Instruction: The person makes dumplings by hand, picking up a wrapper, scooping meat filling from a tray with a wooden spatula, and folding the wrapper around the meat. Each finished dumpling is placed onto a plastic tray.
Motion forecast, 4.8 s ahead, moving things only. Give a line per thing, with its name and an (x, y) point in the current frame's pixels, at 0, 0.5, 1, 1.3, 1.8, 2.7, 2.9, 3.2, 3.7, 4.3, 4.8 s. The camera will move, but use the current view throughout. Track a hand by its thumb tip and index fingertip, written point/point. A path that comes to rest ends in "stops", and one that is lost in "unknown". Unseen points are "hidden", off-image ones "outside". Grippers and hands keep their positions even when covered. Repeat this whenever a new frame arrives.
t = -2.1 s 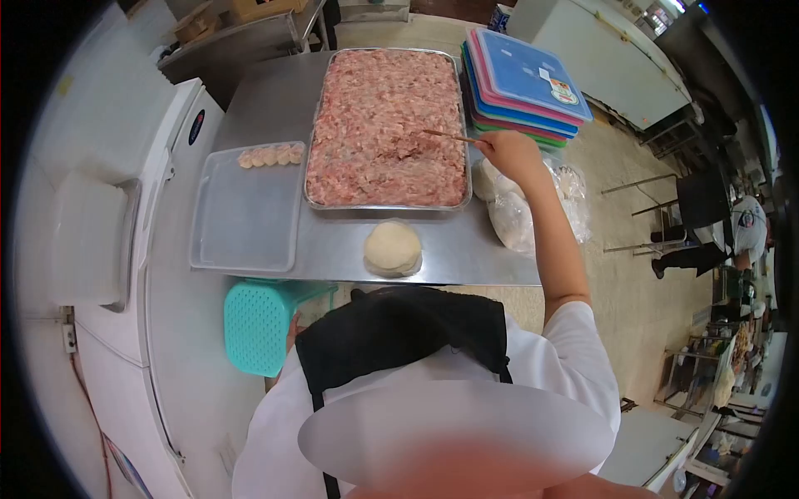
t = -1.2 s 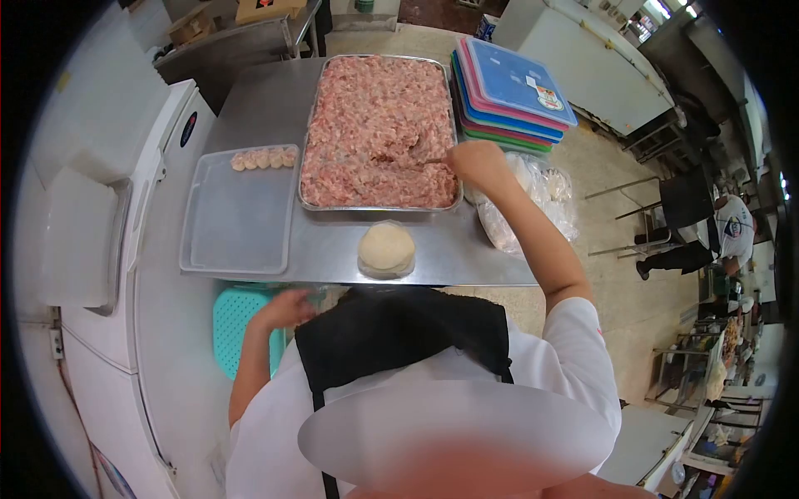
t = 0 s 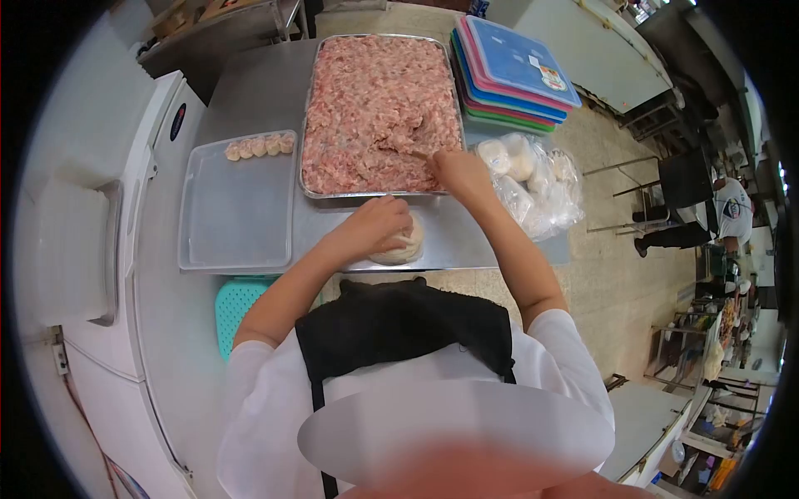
wooden spatula: (424, 156) (434, 150) (407, 181) (404, 182) (411, 200) (413, 143) (395, 137) (433, 129) (409, 140) (403, 162) (397, 151)
round dumpling wrapper: (401, 235) (403, 203) (397, 213) (399, 214) (331, 185) (371, 136) (362, 132) (370, 118) (373, 141) (371, 156) (353, 156)
left hand: (404, 242)/(404, 229) (390, 188)/(395, 190) (385, 199)/(389, 195) (389, 205)/(391, 201) (314, 171)/(329, 161) (328, 107)/(361, 101) (328, 98)/(354, 99) (383, 126)/(372, 88) (394, 154)/(384, 138) (394, 171)/(385, 143) (374, 175)/(356, 136)
right hand: (438, 162)/(441, 167) (439, 159)/(435, 166) (397, 201)/(399, 203) (399, 202)/(400, 205) (405, 219)/(407, 223) (447, 158)/(446, 149) (440, 158)/(440, 144) (454, 135)/(448, 133) (450, 151)/(445, 142) (449, 169)/(442, 161) (449, 161)/(441, 149)

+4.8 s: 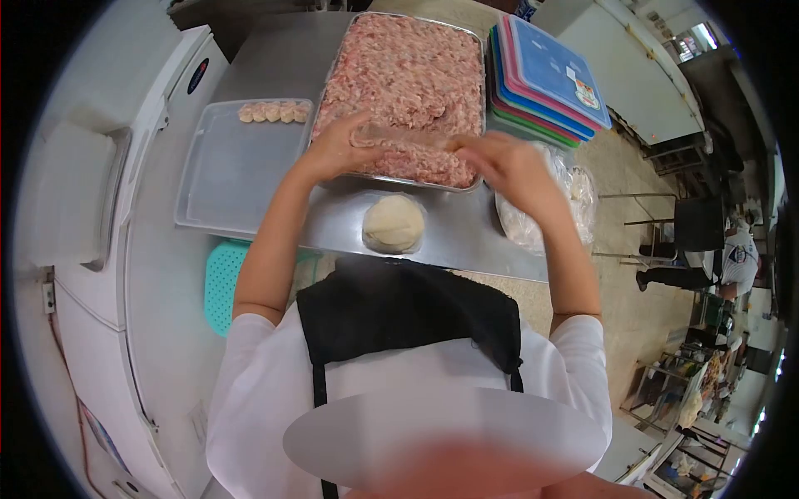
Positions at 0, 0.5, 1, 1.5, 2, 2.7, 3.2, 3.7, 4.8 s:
wooden spatula: (409, 137) (368, 137) (419, 134) (425, 138) (459, 118) (456, 145) (454, 142) (432, 112) (433, 121)
round dumpling wrapper: (365, 135) (334, 136) (228, 127) (236, 111) stops
round dumpling wrapper: hidden hidden hidden (396, 222) (396, 222) (398, 217) (349, 136) (410, 102) (395, 114)
left hand: (383, 158)/(371, 115) (354, 152)/(352, 117) (236, 132)/(226, 116) (241, 117)/(226, 89) (376, 216)/(386, 195) (396, 208)/(393, 207) (348, 122)/(348, 114) (369, 73)/(410, 75) (417, 133)/(430, 91)
right hand: (463, 157)/(457, 143) (427, 147)/(424, 135) (448, 159)/(450, 154) (444, 163)/(447, 151) (483, 122)/(486, 125) (471, 151)/(477, 154) (465, 143)/(472, 148) (453, 136)/(447, 125) (479, 157)/(468, 151)

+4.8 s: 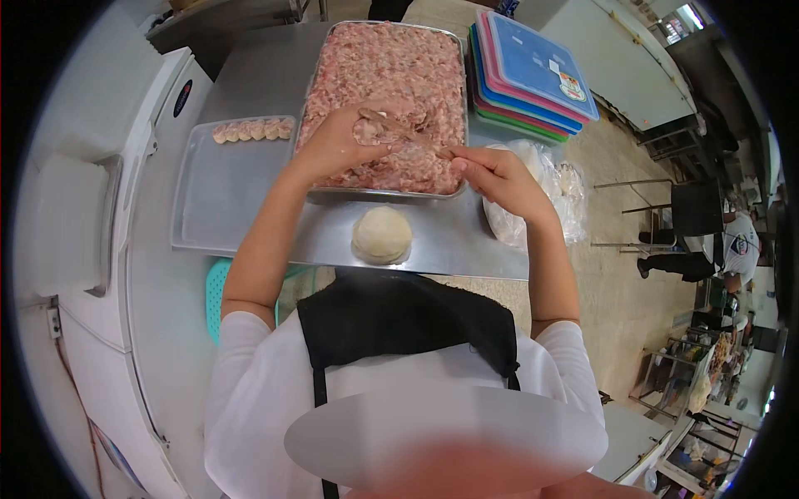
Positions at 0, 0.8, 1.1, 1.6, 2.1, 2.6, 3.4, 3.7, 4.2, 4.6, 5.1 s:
wooden spatula: (407, 133) (467, 155) (428, 169) (363, 169) (324, 162) (357, 174) (445, 138) (442, 148) (447, 152) (431, 153) (454, 136)
round dumpling wrapper: (370, 130) (370, 150) (387, 161) (323, 159) (212, 158) (213, 134) stops
round dumpling wrapper: hidden hidden hidden hidden hidden (390, 232) (390, 232) (390, 232) (384, 229) (358, 181) (336, 124)
left hand: (391, 148)/(402, 103) (397, 167)/(378, 131) (410, 179)/(403, 145) (342, 175)/(336, 149) (213, 166)/(209, 153) (209, 139)/(196, 121) (363, 225)/(372, 202) (393, 246)/(393, 229) (387, 214)/(385, 216) (355, 167)/(357, 160) (315, 112)/(324, 105)
right hand: (455, 166)/(445, 161) (486, 166)/(480, 154) (475, 185)/(465, 170) (417, 188)/(413, 170) (352, 191)/(353, 177) (371, 212)/(378, 197) (461, 144)/(462, 146) (466, 159)/(466, 160) (462, 162)/(463, 164) (447, 166)/(451, 166) (464, 137)/(476, 145)

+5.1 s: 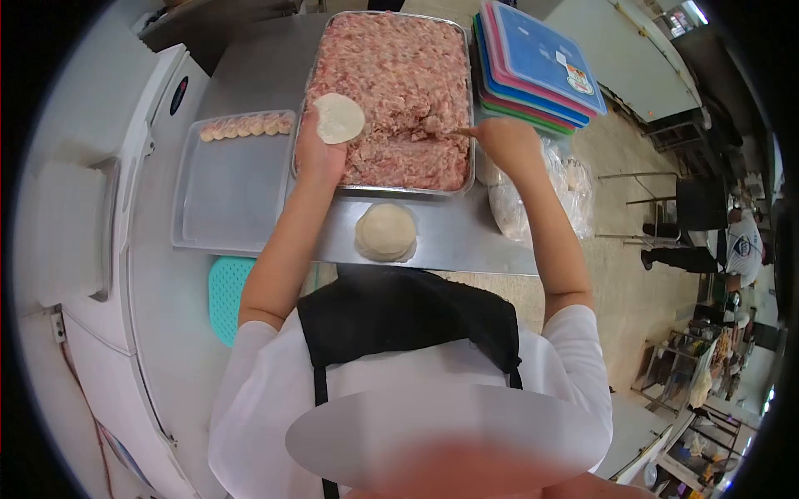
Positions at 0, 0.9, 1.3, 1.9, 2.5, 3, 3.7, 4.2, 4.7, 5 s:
wooden spatula: (459, 131) (411, 128) (425, 141) (398, 135) (417, 104) (412, 153) (418, 157) (428, 150) (383, 160) (357, 161)
round dumpling wrapper: (337, 119) (378, 109) (329, 121) (369, 124) (363, 130) (385, 147) (386, 146) (357, 131) (329, 135) (325, 140)
left hand: (315, 108)/(325, 100) (336, 88)/(373, 82) (287, 107)/(319, 96) (324, 103)/(353, 90) (354, 123)/(349, 98) (392, 163)/(396, 137) (402, 168)/(396, 124) (375, 147)/(371, 120) (341, 155)/(346, 132) (341, 162)/(344, 138)
right hand: (470, 132)/(483, 141) (443, 152)/(442, 144) (447, 149)/(455, 154) (435, 154)/(430, 143) (464, 134)/(453, 125) (458, 160)/(447, 149) (467, 177)/(458, 164) (455, 165)/(459, 162) (421, 184)/(424, 171) (391, 192)/(393, 179)

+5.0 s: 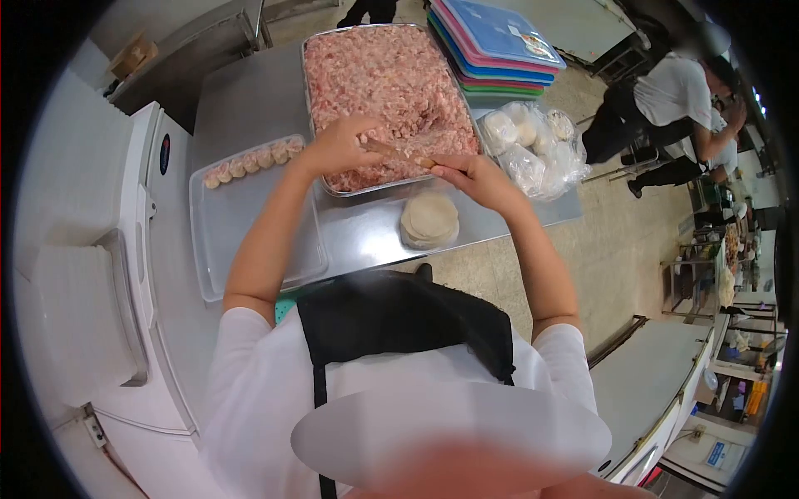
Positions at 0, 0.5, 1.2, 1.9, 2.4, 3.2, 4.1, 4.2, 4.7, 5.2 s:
wooden spatula: (399, 153) (427, 153) (331, 169) (365, 193) (401, 154) (462, 106) (472, 116) (463, 99) (439, 142) (454, 116)
round dumpling wrapper: (367, 140) (346, 147) (278, 183) (195, 190) (200, 181) stops
round dumpling wrapper: hidden hidden hidden hidden (436, 217) (436, 217) (432, 214) (430, 214) (387, 168) (360, 128)
left hand: (382, 158)/(377, 138) (366, 161)/(359, 138) (303, 198)/(290, 177) (201, 196)/(189, 184) (202, 181)/(196, 164) (450, 231)/(454, 206) (445, 216)/(440, 205) (443, 214)/(437, 206) (390, 153)/(385, 144) (357, 117)/(356, 110)
right hand: (441, 172)/(435, 162) (457, 168)/(457, 162) (378, 181)/(372, 166) (395, 196)/(392, 189) (415, 166)/(410, 160) (481, 110)/(483, 111) (500, 106)/(500, 108) (492, 102)/(492, 105) (455, 143)/(462, 150) (463, 121)/(468, 125)

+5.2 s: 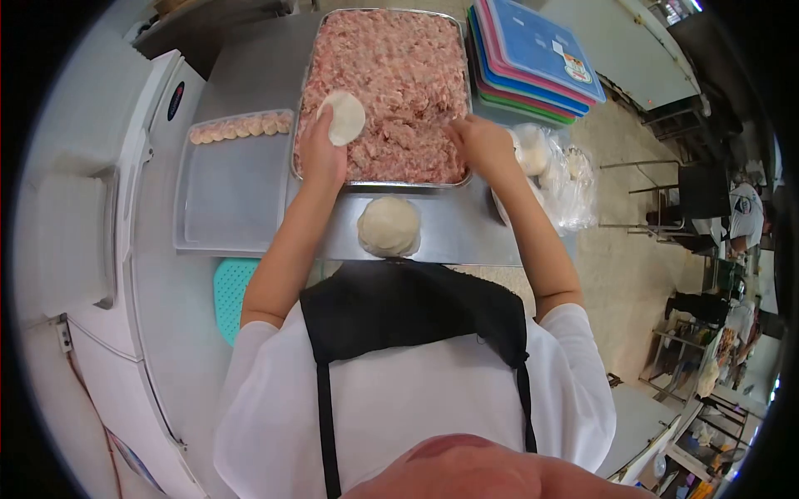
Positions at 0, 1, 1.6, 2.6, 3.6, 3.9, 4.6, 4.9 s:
wooden spatula: (443, 125) (398, 117) (390, 112) (415, 141) (404, 127) (428, 134) (422, 126) (418, 139)
round dumpling wrapper: (342, 117) (377, 110) (350, 111) (383, 135) (369, 130) (369, 132) (371, 127) (358, 125)
left hand: (328, 109)/(334, 99) (328, 91)/(361, 78) (297, 90)/(341, 75) (396, 155)/(388, 130) (397, 146)/(379, 122) (390, 153)/(364, 112) (393, 148)/(373, 110) (385, 146)/(365, 111)
right hand: (449, 132)/(457, 137) (429, 141)/(422, 137) (439, 128)/(432, 114) (449, 149)/(439, 134) (453, 145)/(444, 129) (464, 146)/(458, 134) (465, 137)/(456, 128) (445, 143)/(436, 144)

